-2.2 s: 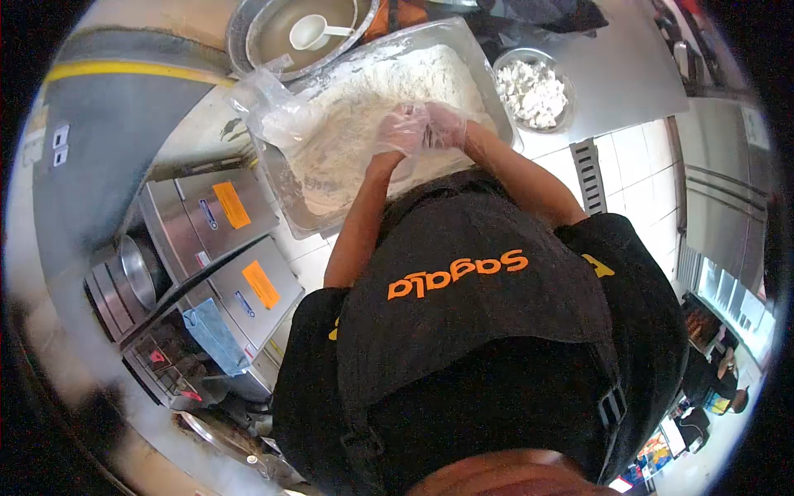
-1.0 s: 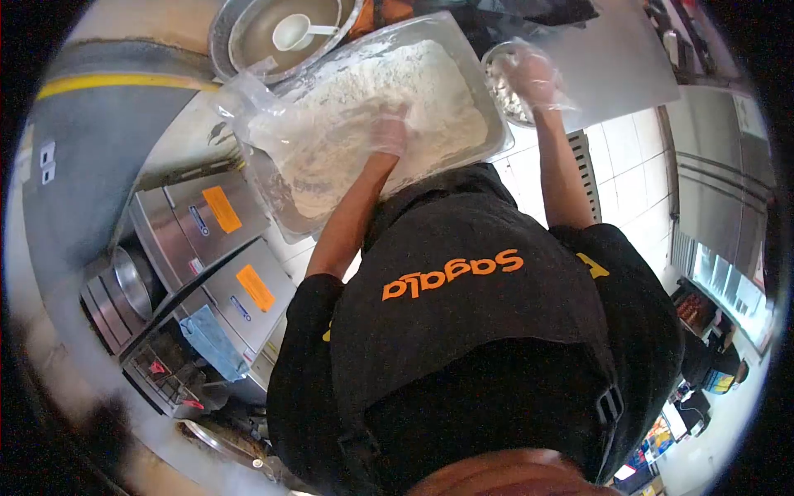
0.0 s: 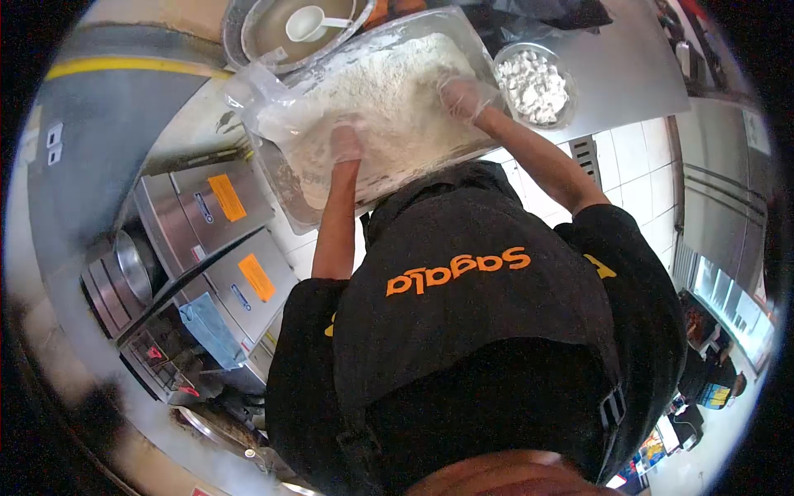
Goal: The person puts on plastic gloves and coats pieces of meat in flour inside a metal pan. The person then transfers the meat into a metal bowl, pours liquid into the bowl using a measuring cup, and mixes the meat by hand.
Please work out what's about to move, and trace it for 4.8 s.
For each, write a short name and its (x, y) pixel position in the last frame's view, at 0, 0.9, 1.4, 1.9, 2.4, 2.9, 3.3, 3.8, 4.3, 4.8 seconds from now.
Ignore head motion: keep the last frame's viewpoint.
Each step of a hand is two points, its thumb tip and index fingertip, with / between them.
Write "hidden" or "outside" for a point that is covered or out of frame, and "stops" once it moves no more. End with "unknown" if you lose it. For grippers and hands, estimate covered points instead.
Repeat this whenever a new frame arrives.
left hand: (355, 126)/(359, 120) (346, 129)/(334, 112) (421, 159)/(405, 146) (358, 124)/(340, 116) (342, 133)/(339, 131) (384, 130)/(370, 123) (383, 132)/(378, 124) (368, 137)/(358, 133) (366, 146)/(357, 137) (380, 134)/(366, 122)
right hand: (438, 97)/(437, 86) (441, 98)/(440, 85) (417, 160)/(421, 130) (433, 94)/(441, 80) (450, 76)/(454, 76) (409, 128)/(404, 116) (412, 111)/(413, 106) (481, 91)/(479, 83) (451, 86)/(454, 83) (445, 95)/(449, 91)

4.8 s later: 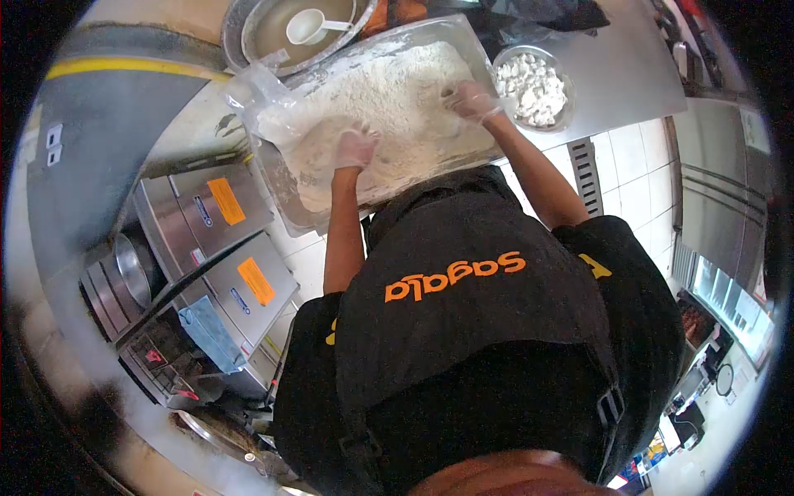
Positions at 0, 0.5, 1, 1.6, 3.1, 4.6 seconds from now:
white plastic measuring cup: (306, 27) (306, 27) (306, 27) (306, 27) (306, 27) (292, 14)
left hand: (381, 136)/(366, 125) (427, 137)/(434, 131) (337, 142)/(333, 138) (342, 143)/(341, 141) (265, 197)/(281, 185) (280, 210)/(281, 201)
right hand: (445, 97)/(448, 94) (542, 72)/(549, 69) (442, 82)/(436, 77) (433, 110)/(439, 110) (352, 127)/(347, 125) (321, 13)/(325, 19)

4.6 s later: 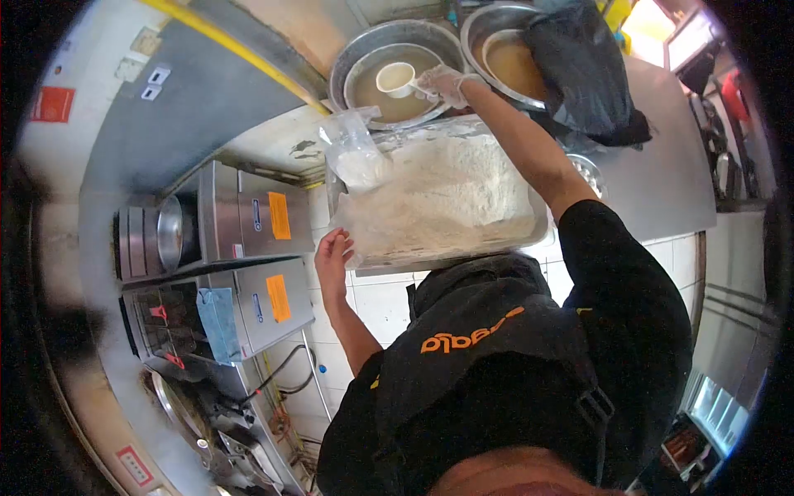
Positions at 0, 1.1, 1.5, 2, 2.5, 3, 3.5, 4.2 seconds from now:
white plastic measuring cup: (396, 79) (620, 185) (624, 186) (615, 184) (595, 172) (611, 142) (448, 75) hidden
pile of floured meat pieces: (588, 177) (588, 177) (588, 177) (588, 177) (588, 177) (588, 177) (588, 177) (571, 198)
left hand: (340, 237)/(342, 230) (576, 240)/(568, 235) (578, 230)/(570, 223) (579, 229)/(570, 224) (575, 229)/(567, 225) (571, 227)/(565, 221) (556, 234)/(548, 229) (581, 237)/(573, 236)
right hand: (418, 88)/(420, 93) (634, 207)/(633, 207) (638, 208)/(637, 207) (631, 204)/(631, 205) (622, 195)/(621, 190) (627, 171)/(621, 167) (489, 101)/(483, 95) (570, 200)/(567, 171)

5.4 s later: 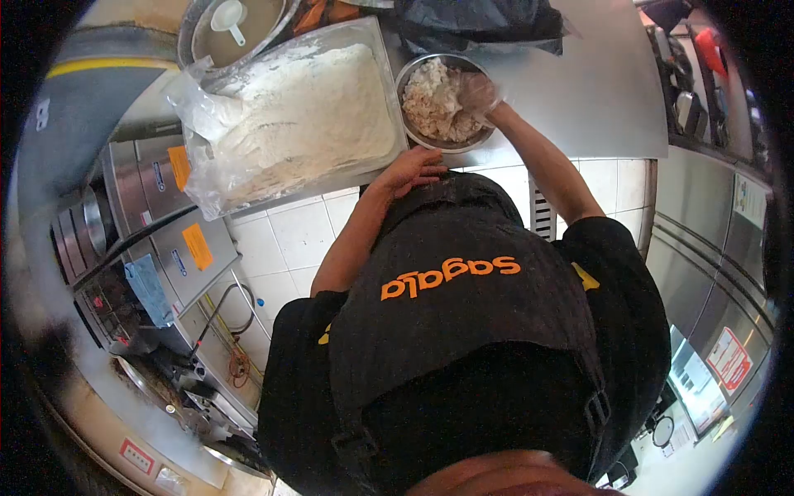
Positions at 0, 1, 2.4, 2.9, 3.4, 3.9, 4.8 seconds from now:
right hand: (463, 98)/(455, 77) (448, 113)/(437, 90) (447, 89)/(449, 83) (457, 111)/(455, 96) (440, 111)/(443, 104) (454, 103)/(451, 87) (469, 103)/(472, 88)

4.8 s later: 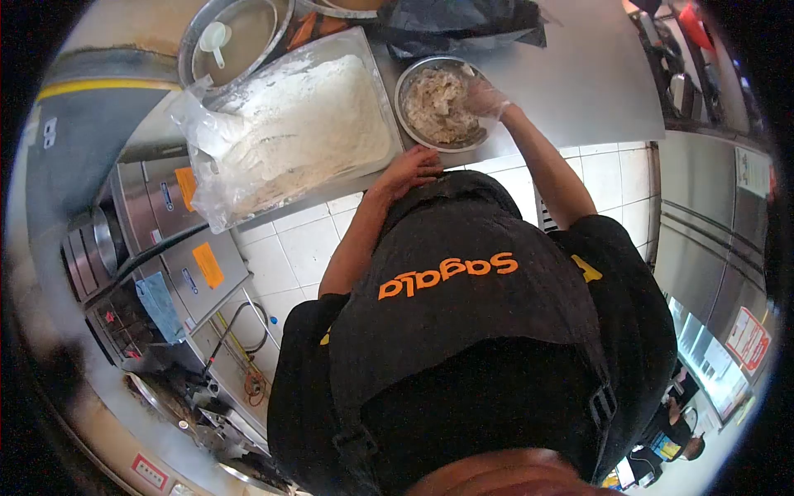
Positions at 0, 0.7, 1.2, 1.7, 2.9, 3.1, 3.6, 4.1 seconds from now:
right hand: (458, 101)/(460, 86) (474, 96)/(466, 78) (446, 110)/(451, 96) (455, 114)/(453, 84) (431, 103)/(433, 90) (451, 102)/(446, 86) (450, 111)/(450, 100) (451, 107)/(447, 98)

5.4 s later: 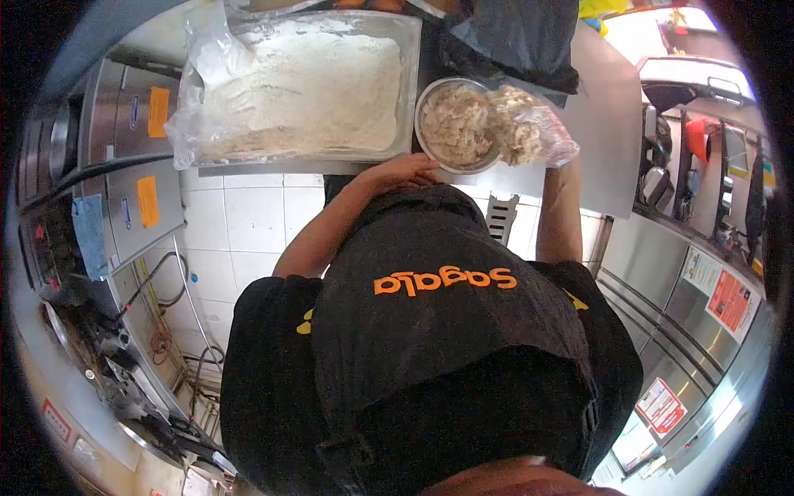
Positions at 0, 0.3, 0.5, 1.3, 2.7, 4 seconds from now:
handful of wet meat pieces: (516, 125) (494, 130) (480, 136) (337, 71) (344, 90) (344, 90)
left hand: (435, 161)/(439, 165) (435, 163)/(439, 166) (436, 164)/(437, 169) (436, 176)/(438, 171) (498, 180)/(490, 155) (484, 163)/(478, 156)
right hand: (533, 115)/(514, 99) (522, 114)/(499, 106) (495, 123)/(480, 111) (324, 83)/(330, 76) (501, 107)/(490, 102) (482, 121)/(495, 101)

